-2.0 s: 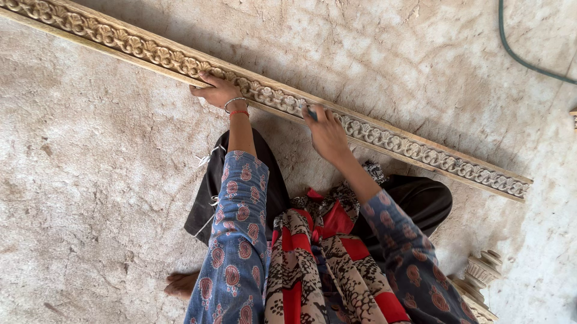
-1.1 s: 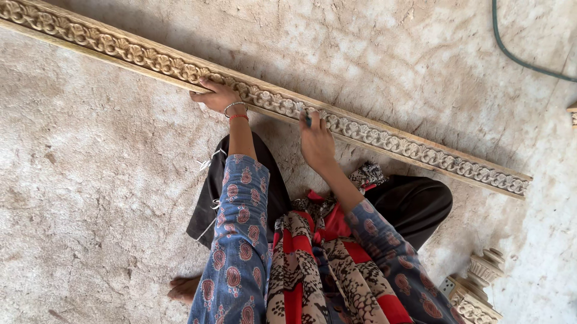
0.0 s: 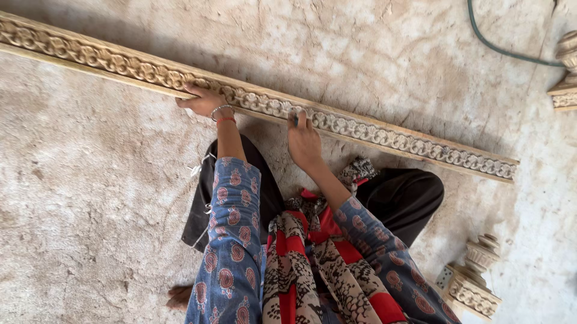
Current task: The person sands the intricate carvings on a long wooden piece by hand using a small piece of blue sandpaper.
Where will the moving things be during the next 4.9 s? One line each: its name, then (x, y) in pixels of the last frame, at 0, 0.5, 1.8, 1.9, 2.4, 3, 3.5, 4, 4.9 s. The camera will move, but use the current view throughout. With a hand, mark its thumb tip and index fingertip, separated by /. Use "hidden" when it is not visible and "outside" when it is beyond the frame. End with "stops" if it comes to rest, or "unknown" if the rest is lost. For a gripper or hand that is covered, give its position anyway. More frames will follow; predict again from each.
long carved wooden strip: (252, 101) (251, 101) (267, 107) (264, 112) (268, 119) (268, 122) stops
rolled blue sandpaper piece: (294, 120) (293, 119) (296, 116) (294, 123) (330, 147) (327, 145) (325, 148) (328, 148) (340, 151)
left hand: (186, 85)/(180, 97) (187, 87)/(180, 98) (226, 100)/(217, 120) (229, 101)/(218, 119) (231, 110)/(220, 126) (233, 116)/(224, 126) (233, 118)/(222, 131) stops
right hand: (294, 129)/(294, 114) (296, 132)/(293, 119) (298, 130)/(294, 113) (295, 134)/(291, 121) (308, 144)/(294, 127) (300, 138)/(290, 126) (297, 138)/(288, 125) (301, 138)/(287, 124) (306, 137)/(305, 128)

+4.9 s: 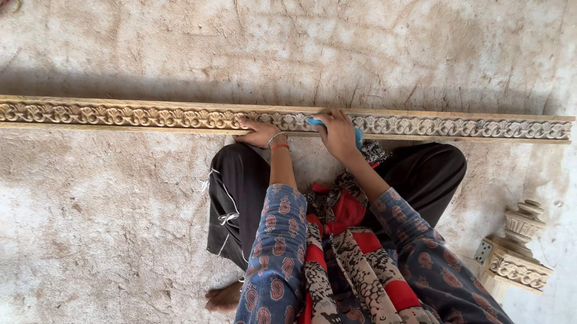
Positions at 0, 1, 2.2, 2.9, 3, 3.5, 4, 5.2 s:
rolled blue sandpaper piece: (357, 136) (355, 135) (357, 133) (364, 140) (361, 138) (358, 134) (355, 133) (341, 116)
right hand: (319, 127)/(317, 118) (312, 117)/(316, 114) (316, 115)/(315, 116) (322, 122)/(324, 119) (318, 120)/(319, 115) (315, 119)/(315, 113) stops

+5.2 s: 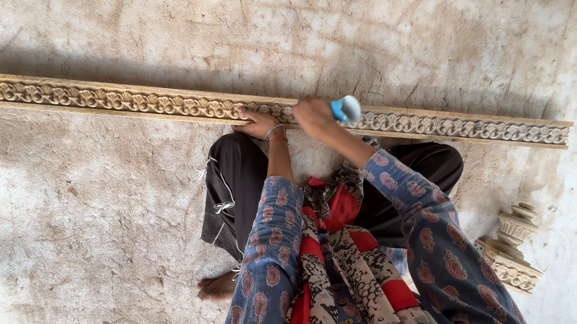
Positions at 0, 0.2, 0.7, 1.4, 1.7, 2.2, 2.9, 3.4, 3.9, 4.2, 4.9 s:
rolled blue sandpaper piece: (343, 110) (351, 116) (352, 120) (348, 138) (312, 114) (312, 151) (317, 147) (315, 159) (311, 155) (311, 161) (322, 160)
right hand: (315, 114)/(313, 114) (312, 109)/(310, 108) (311, 112)/(312, 108) (313, 115)/(312, 112) (327, 128)/(313, 115) (306, 127)/(306, 113) (309, 129)/(304, 111) (305, 131)/(303, 110) (300, 125)/(302, 107) (302, 131)/(302, 111) (306, 132)/(301, 111)

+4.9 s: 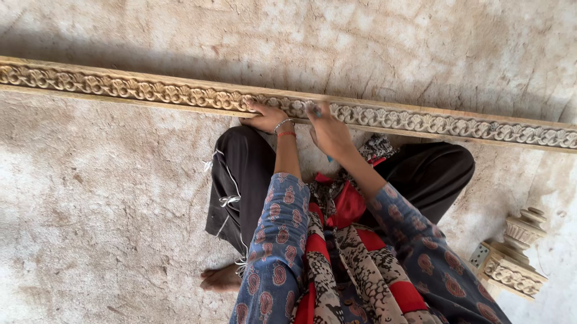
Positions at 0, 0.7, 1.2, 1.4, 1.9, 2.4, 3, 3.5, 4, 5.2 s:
rolled blue sandpaper piece: (328, 157) (323, 151) (322, 152) (326, 162) (325, 159) (328, 151) (310, 104) (310, 110) (314, 115) (336, 146)
right hand: (313, 129)/(308, 107) (310, 122)/(308, 99) (308, 122)/(307, 99) (316, 134)/(314, 113) (316, 129)/(314, 106) (315, 120)/(310, 99) (314, 122)/(308, 100) (319, 122)/(302, 109) (326, 127)/(315, 119) (320, 120)/(317, 122)

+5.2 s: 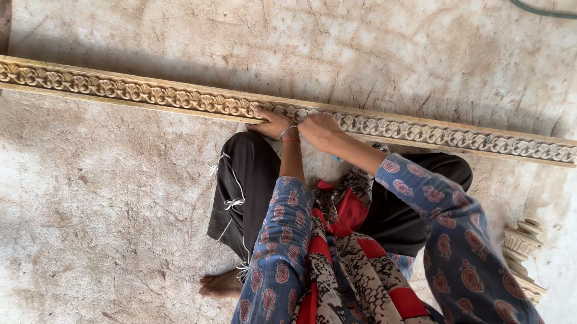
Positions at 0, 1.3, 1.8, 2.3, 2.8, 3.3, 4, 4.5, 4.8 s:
rolled blue sandpaper piece: (337, 157) (334, 148) (322, 147) (344, 137) (328, 151) (305, 111) (359, 104) (305, 117) (306, 117)
right hand: (322, 131)/(319, 134) (309, 134)/(310, 125) (306, 126)/(308, 119) (317, 130)/(307, 118) (309, 129)/(307, 117) (316, 117)/(302, 117) (322, 108)/(312, 112) (305, 119)/(298, 114) (315, 120)/(307, 116)

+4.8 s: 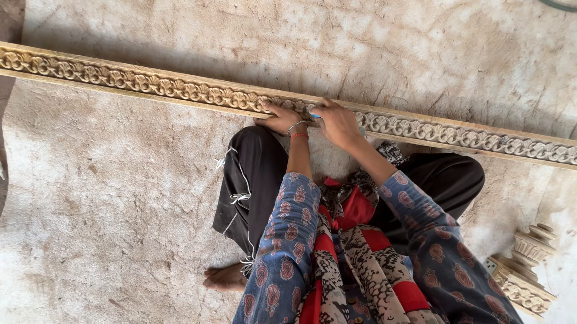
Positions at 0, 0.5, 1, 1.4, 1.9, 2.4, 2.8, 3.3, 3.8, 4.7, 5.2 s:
rolled blue sandpaper piece: (315, 116) (342, 110) (341, 103) (341, 99) (335, 100) (338, 99) (347, 105) (349, 113) (350, 121) (354, 137) (351, 128)
right hand: (323, 120)/(316, 115) (303, 116)/(307, 117) (320, 114)/(324, 113) (317, 112)/(321, 115) (310, 122)/(316, 121) (312, 109)/(317, 114) (312, 113)/(317, 116) (306, 119)/(316, 119) (306, 112)/(310, 108) (313, 118)/(314, 115) (313, 112)/(307, 106)

